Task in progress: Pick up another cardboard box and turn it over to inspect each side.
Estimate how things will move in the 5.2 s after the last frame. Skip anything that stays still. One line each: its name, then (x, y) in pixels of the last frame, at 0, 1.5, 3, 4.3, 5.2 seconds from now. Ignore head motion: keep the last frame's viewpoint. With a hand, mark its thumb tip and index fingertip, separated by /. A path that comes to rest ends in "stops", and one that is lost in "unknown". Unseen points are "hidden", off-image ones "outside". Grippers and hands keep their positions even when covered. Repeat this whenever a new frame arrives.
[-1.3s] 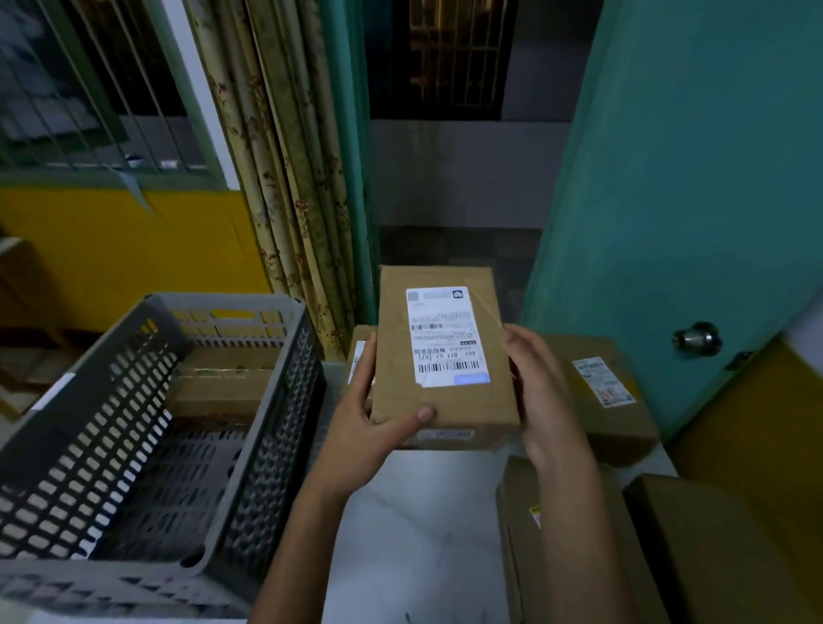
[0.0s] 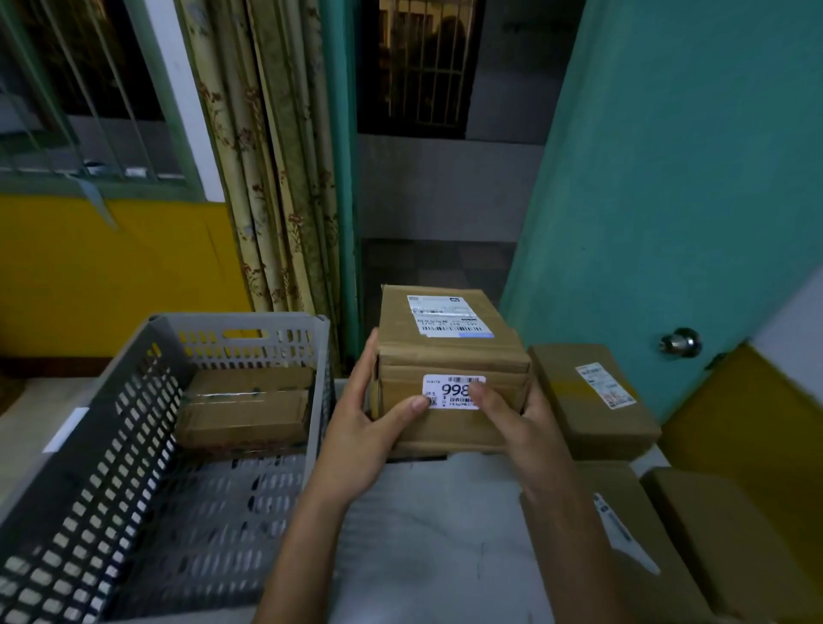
brown cardboard box with white shipping label: (450, 367) (458, 381) (464, 323) (448, 304) (454, 392)
left hand: (426, 397)/(385, 334) (429, 376)/(400, 324) (409, 366)/(402, 341) (397, 355)/(391, 342) (409, 325)/(402, 311)
right hand: (467, 384)/(489, 343) (509, 351)/(493, 373) (504, 342)/(521, 308) (497, 367)/(504, 329) (523, 338)/(497, 376)

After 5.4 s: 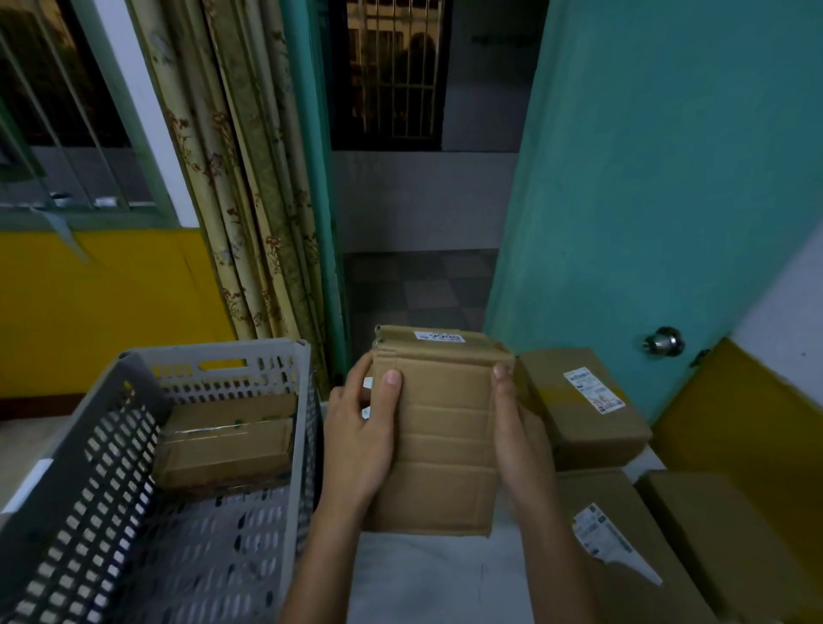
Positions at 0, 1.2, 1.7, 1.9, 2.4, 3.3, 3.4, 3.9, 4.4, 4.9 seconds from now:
brown cardboard box with white shipping label: (437, 428) (452, 327) (441, 358) (442, 360) (452, 391) (442, 380) (441, 387) (448, 380) (436, 437) (458, 420)
left hand: (391, 369)/(379, 343) (415, 388)/(384, 352) (388, 373)/(388, 347) (404, 392)/(384, 352) (395, 384)/(411, 371) (418, 389)/(403, 366) (410, 386)/(399, 365) (427, 408)/(404, 376) (397, 379)/(398, 400) (426, 400)/(411, 375)
right hand: (502, 363)/(477, 392) (504, 378)/(504, 343) (494, 392)/(496, 352) (483, 397)/(484, 360) (511, 385)/(491, 389) (498, 388)/(493, 370) (496, 388)/(483, 376) (498, 393)/(487, 385) (469, 400)/(475, 383) (500, 391)/(487, 387)

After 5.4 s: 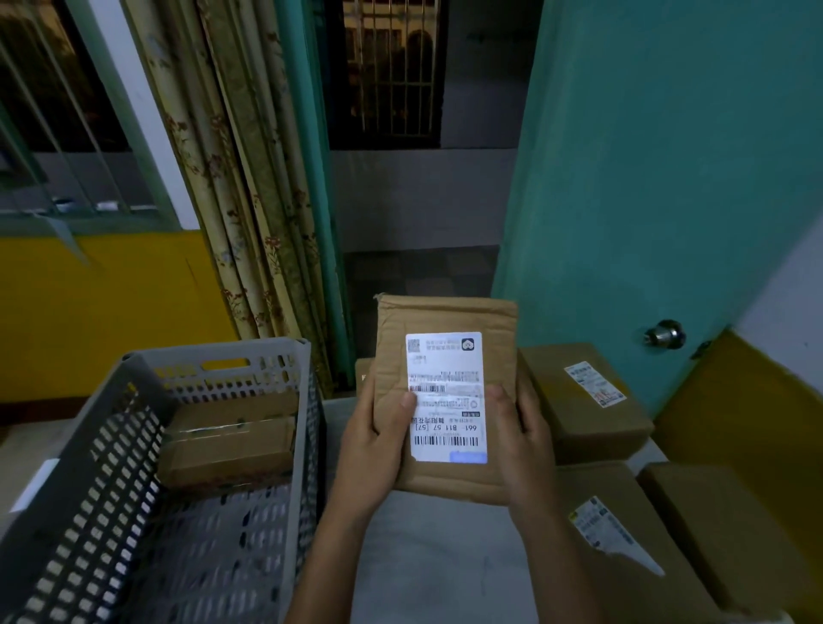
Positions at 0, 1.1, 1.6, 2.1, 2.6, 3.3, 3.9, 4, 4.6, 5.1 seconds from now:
brown cardboard box with white shipping label: (446, 399) (449, 386) (449, 365) (446, 421) (435, 410) (448, 357) (433, 360) (433, 366) (441, 373) (432, 410)
left hand: (409, 395)/(401, 360) (398, 395)/(398, 371) (437, 406)/(413, 351) (421, 386)/(416, 375) (394, 356)/(398, 359) (410, 363)/(399, 335) (401, 373)/(390, 363) (403, 373)/(392, 373) (397, 383)/(387, 377) (390, 367)/(382, 360)
right hand: (487, 376)/(490, 354) (508, 380)/(494, 377) (454, 400)/(473, 360) (469, 390)/(485, 370) (457, 398)/(467, 359) (458, 421)/(482, 356) (498, 373)/(512, 347) (479, 380)/(493, 350) (483, 390)/(488, 374) (471, 379)/(469, 370)

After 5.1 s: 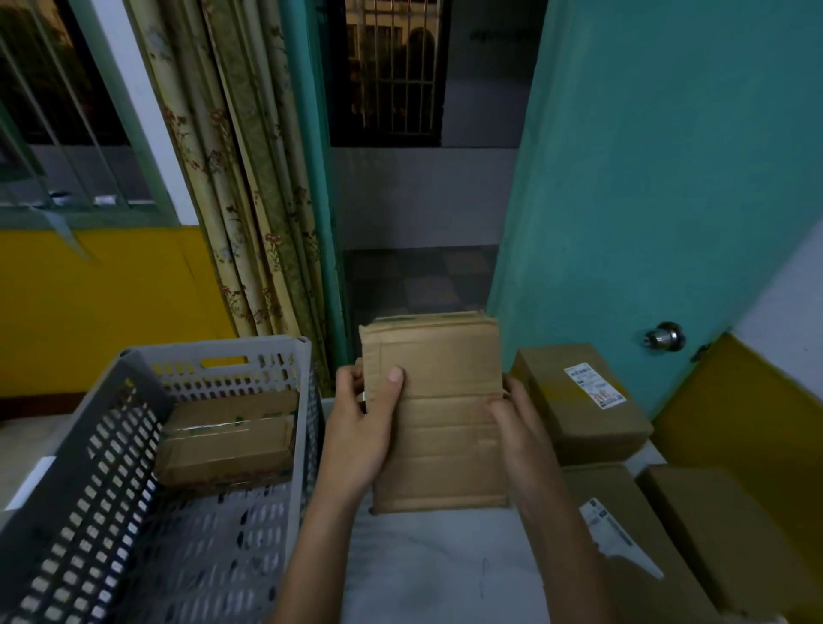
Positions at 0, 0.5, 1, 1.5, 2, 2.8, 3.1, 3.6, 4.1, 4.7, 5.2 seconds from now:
brown cardboard box with white shipping label: (437, 412) (447, 437) (456, 422) (446, 424) (435, 430) (459, 449) (464, 452) (464, 449) (516, 445) (479, 466) (307, 489)
left hand: (395, 368)/(386, 361) (407, 368)/(406, 362) (421, 401)/(391, 346) (410, 398)/(387, 364) (423, 397)/(396, 372) (434, 426)/(410, 385) (447, 440)/(420, 388) (426, 416)/(417, 378) (459, 412)/(427, 395) (426, 445)/(371, 434) (284, 485)/(221, 438)
right hand: (477, 380)/(474, 372) (514, 368)/(486, 377) (515, 376)/(518, 358) (514, 378)/(514, 369) (451, 415)/(474, 363) (490, 383)/(475, 395) (506, 408)/(485, 441) (498, 395)/(483, 394) (565, 393)/(538, 407) (520, 461)/(506, 388) (331, 474)/(344, 403)

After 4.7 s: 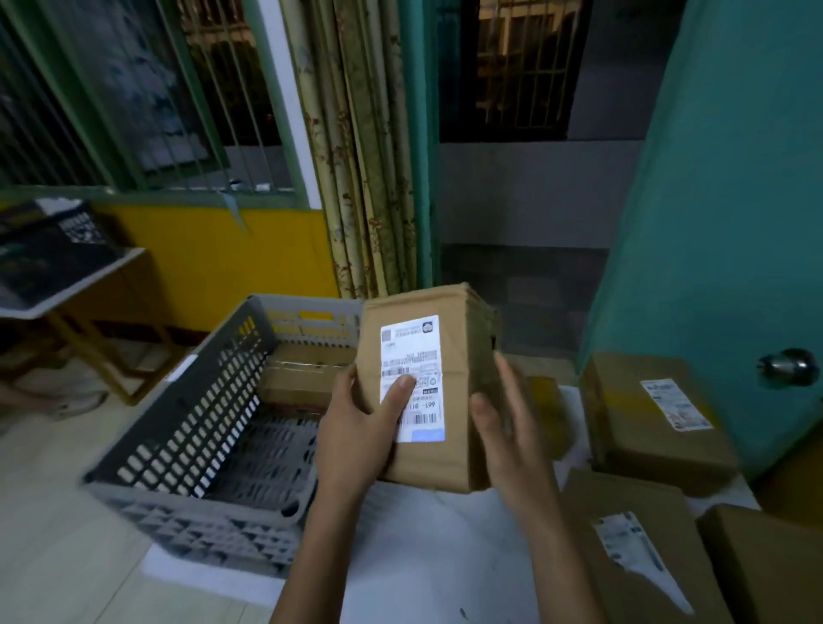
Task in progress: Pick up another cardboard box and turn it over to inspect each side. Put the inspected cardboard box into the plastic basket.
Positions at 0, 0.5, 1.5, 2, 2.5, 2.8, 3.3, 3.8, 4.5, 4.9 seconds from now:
brown cardboard box with white shipping label: (426, 386) (324, 375) (239, 380) (259, 427) (254, 437) stops
left hand: (409, 376)/(379, 367) (303, 380)/(269, 338) (218, 375)/(203, 340) (243, 425)/(241, 392) (250, 437)/(259, 419) (255, 453)/(272, 417) (257, 403)/(264, 378) (270, 334)/(269, 301) (448, 347)/(442, 303) (535, 372)/(526, 324)
right hand: (467, 394)/(492, 346) (334, 379)/(363, 339) (238, 377)/(261, 362) (261, 421)/(286, 413) (262, 425)/(278, 422) (270, 425)/(284, 425) (278, 383)/(282, 391) (294, 332)/(311, 327) (517, 336)/(547, 325) (585, 364)/(600, 362)

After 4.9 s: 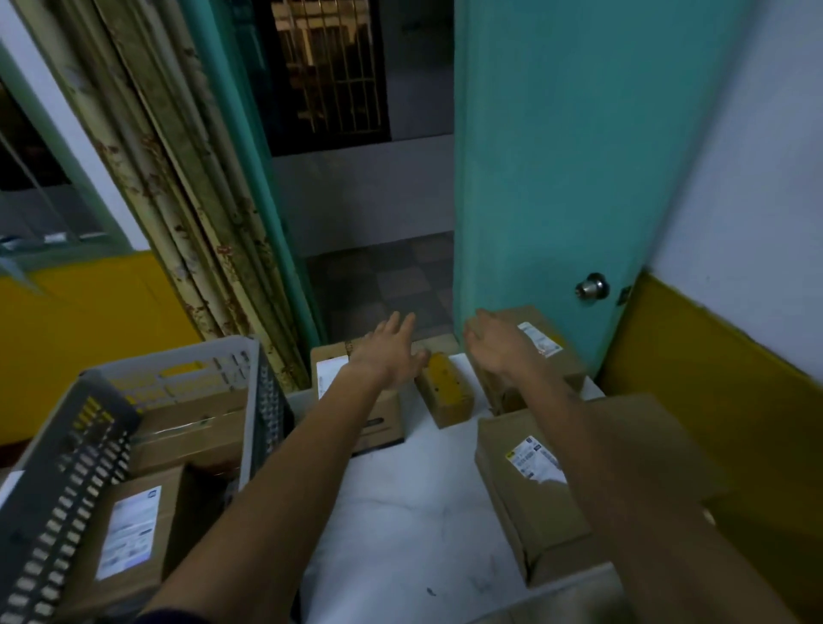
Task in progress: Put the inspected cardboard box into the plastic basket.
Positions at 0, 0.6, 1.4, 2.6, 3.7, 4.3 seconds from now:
small cardboard box with yellow tape: (444, 387) (444, 387) (441, 375) (422, 296) (370, 323) (394, 339)
left hand: (430, 348)/(411, 309) (449, 347)/(431, 323) (460, 417)/(437, 377) (438, 324)/(405, 285) (393, 369)/(347, 310) (375, 364)/(357, 329)
right hand: (467, 328)/(477, 322) (464, 332)/(474, 324) (451, 383)/(455, 378) (438, 299)/(439, 288) (407, 324)/(406, 301) (435, 329)/(424, 316)

